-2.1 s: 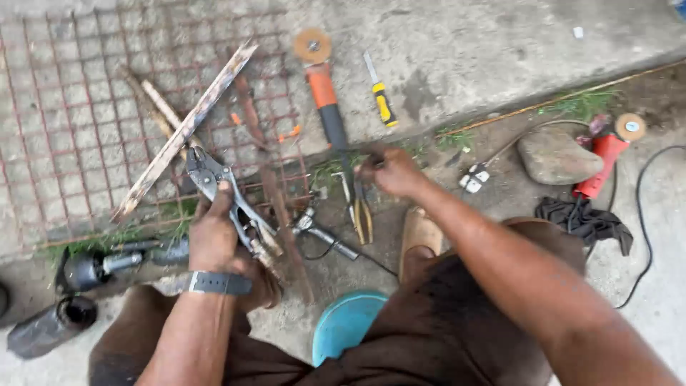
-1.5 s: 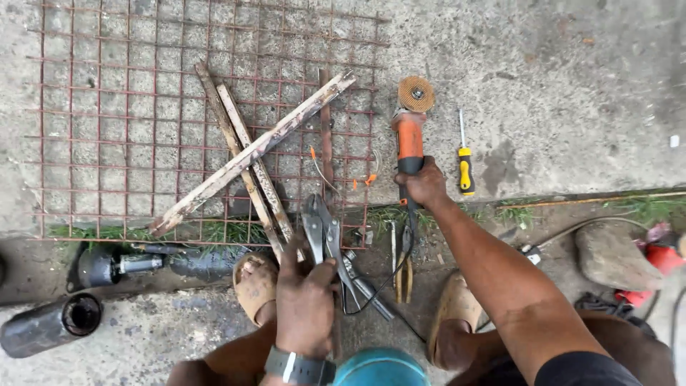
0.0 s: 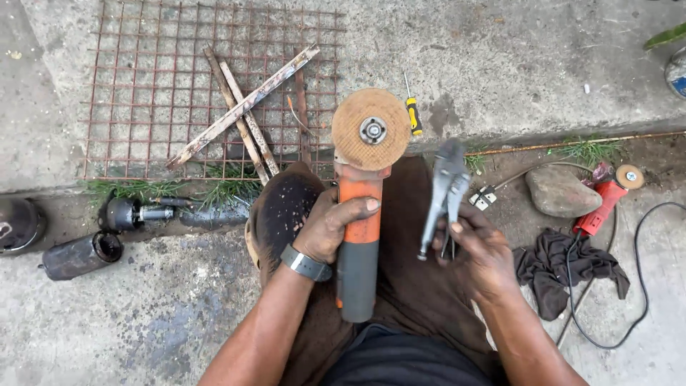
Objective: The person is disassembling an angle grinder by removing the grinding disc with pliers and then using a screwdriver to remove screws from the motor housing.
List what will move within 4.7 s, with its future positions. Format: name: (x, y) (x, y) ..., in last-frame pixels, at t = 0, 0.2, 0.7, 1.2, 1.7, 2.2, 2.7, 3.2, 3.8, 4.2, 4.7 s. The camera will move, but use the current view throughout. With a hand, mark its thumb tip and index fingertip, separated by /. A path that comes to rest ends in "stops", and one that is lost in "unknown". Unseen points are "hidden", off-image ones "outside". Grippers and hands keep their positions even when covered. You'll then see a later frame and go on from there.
orange and grey angle grinder: (360, 209) (369, 214) (384, 253) (363, 260) (372, 279) stops
metal locking pliers: (445, 198) (488, 235) (476, 261) (419, 270) (405, 275) (388, 237) (402, 252) (431, 241) (436, 245) (436, 237) (436, 239)
left hand: (372, 205)/(374, 198) (384, 207)/(396, 181) (403, 242)/(368, 237) (380, 267)/(345, 245) (432, 289)/(421, 270) (394, 224)/(402, 205) (393, 236)/(405, 221) (429, 223)/(434, 210) (423, 216)/(442, 211) (422, 213)/(436, 196) (419, 211)/(445, 202)
right hand: (453, 229)/(451, 212) (497, 272)/(492, 247) (475, 310)/(460, 276) (441, 317)/(438, 311) (441, 311)/(428, 310) (441, 309)/(421, 327) (465, 318)/(448, 331) (467, 316)/(473, 329) (493, 311)/(475, 333) (475, 314)/(489, 303) (501, 304)/(482, 329)

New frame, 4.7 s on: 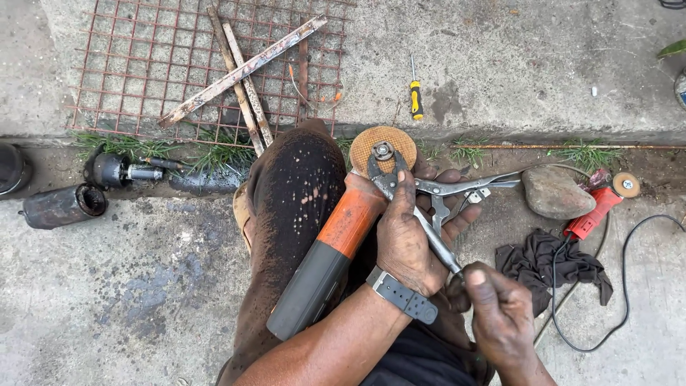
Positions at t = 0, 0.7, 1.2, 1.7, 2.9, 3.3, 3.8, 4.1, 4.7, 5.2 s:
orange and grey angle grinder: (344, 227) (344, 227) (344, 227) (344, 227) (344, 227) (344, 227) (344, 227) (340, 227) (346, 223) (336, 199)
metal locking pliers: (418, 204) (418, 199) (415, 196) (418, 197) (419, 194) (418, 194) (507, 226) (605, 242) (534, 239) (495, 251)
left hand: (403, 173)/(431, 168) (405, 172)/(426, 156) (401, 171)/(427, 161) (401, 167)/(423, 156) (398, 163)/(432, 167) (398, 163)/(436, 167) (537, 260)/(523, 229) (395, 221)/(360, 144) (382, 213)/(372, 131) (372, 188)/(435, 156)
right hand: (476, 272)/(455, 300) (474, 287)/(476, 266) (467, 273)/(473, 272) (482, 278)/(479, 262) (457, 275)/(477, 273) (464, 275)/(486, 269) (509, 270)/(513, 240) (583, 268)/(564, 241) (521, 267)/(519, 249) (492, 281)/(478, 259)

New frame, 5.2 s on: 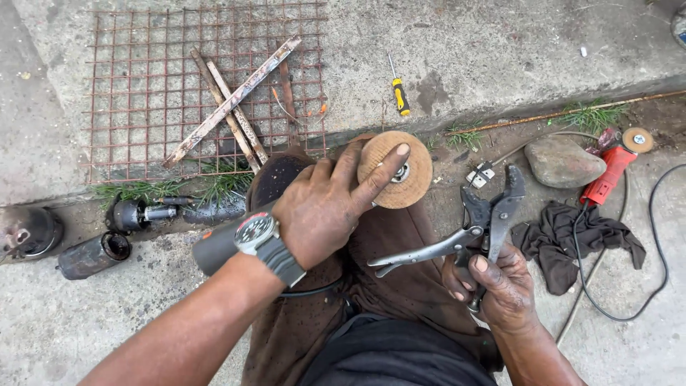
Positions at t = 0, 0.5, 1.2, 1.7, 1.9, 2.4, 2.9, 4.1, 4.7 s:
metal locking pliers: (477, 234) (423, 251) (421, 232) (440, 248) (433, 256) (426, 230) (430, 224) stops
left hand: (352, 192)/(401, 153) (365, 234)/(362, 148) (408, 268)/(430, 254) (428, 277)/(440, 264) (491, 315)/(436, 317) (460, 237)/(472, 211) (444, 209)/(469, 209) (442, 209)/(468, 213) (440, 207)/(467, 214)
right hand: (478, 264)/(462, 245) (432, 275)/(416, 262) (440, 229)/(414, 252) (481, 321)/(463, 298) (478, 343)/(479, 317) (458, 321)/(469, 299) (482, 294)/(469, 316) (474, 307)/(468, 303) (486, 307)/(468, 305)

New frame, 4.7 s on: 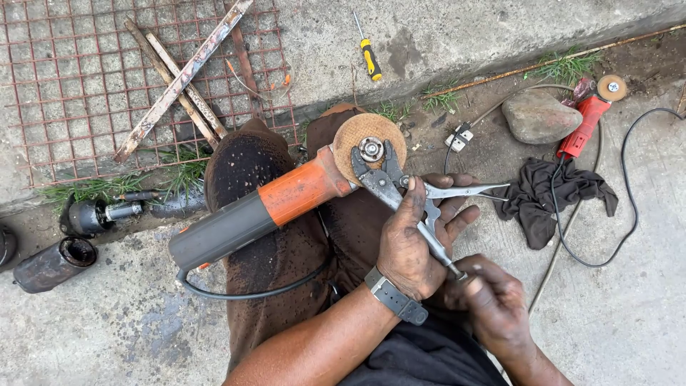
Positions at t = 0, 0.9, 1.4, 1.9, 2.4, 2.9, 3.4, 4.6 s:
left hand: (416, 182)/(446, 186) (412, 178)/(442, 189) (411, 177)/(440, 193) (413, 181)/(441, 195) (412, 179)/(441, 195) (415, 183)/(441, 201) (417, 183)/(439, 204) (417, 178)/(436, 200)
right hand: (470, 281)/(452, 278) (455, 282)/(459, 281) (455, 285)/(456, 284) (459, 289)/(458, 277) (453, 289)/(461, 279) (448, 288)/(466, 279) (464, 277)/(459, 303) (443, 292)/(489, 212)

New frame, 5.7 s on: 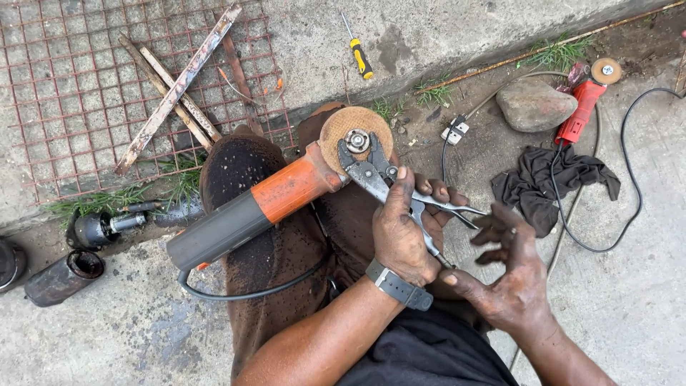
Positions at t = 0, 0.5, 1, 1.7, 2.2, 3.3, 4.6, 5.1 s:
orange and grey angle grinder: (280, 192) (280, 192) (280, 192) (305, 222) (315, 229) (266, 184) (291, 193) (279, 202)
metal locking pliers: (394, 193) (396, 191) (404, 194) (449, 164) (431, 134) (223, 198) (357, 174) (365, 192)
left hand: (405, 171)/(415, 177) (406, 168)/(421, 195) (373, 242)/(362, 220) (338, 216)/(334, 156) (365, 226)/(354, 160) (294, 159)/(232, 139) (307, 167)/(239, 140) (284, 173)/(224, 152)
right hand: (446, 278)/(498, 208) (442, 271)/(470, 225) (460, 240)/(466, 211) (509, 105)/(511, 91) (461, 37)/(468, 24) (197, 305)/(204, 283) (345, 239)/(349, 225) (369, 252)/(363, 222)

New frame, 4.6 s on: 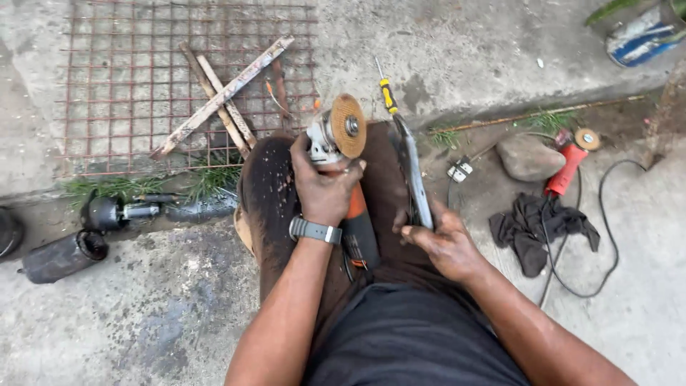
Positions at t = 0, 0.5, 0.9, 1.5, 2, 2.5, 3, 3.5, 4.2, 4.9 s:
orange and grey angle grinder: (345, 184) (340, 186) (350, 182) (341, 184) (349, 185) (362, 199) (367, 187) (364, 184) (372, 184) (372, 184)
metal locking pliers: (411, 172) (422, 182) (468, 158) (358, 170) (363, 169) (393, 129) (428, 182) (453, 144) (404, 170) (406, 158)
left hand: (363, 164)/(310, 133) (349, 162)/(300, 139) (357, 159)/(312, 134) (347, 155)/(293, 136) (353, 153)/(299, 133) (372, 179)/(326, 149) (373, 154)/(337, 132) (385, 178)/(333, 145) (405, 160)/(405, 144) (409, 138)/(418, 140)
right hand: (393, 226)/(397, 216) (423, 232)/(417, 208) (448, 209)/(455, 178) (371, 202)/(366, 167) (382, 199)/(383, 149) (408, 164)/(416, 143) (429, 215)/(418, 211) (451, 171)/(463, 136) (420, 210)/(422, 157) (457, 162)/(459, 151)

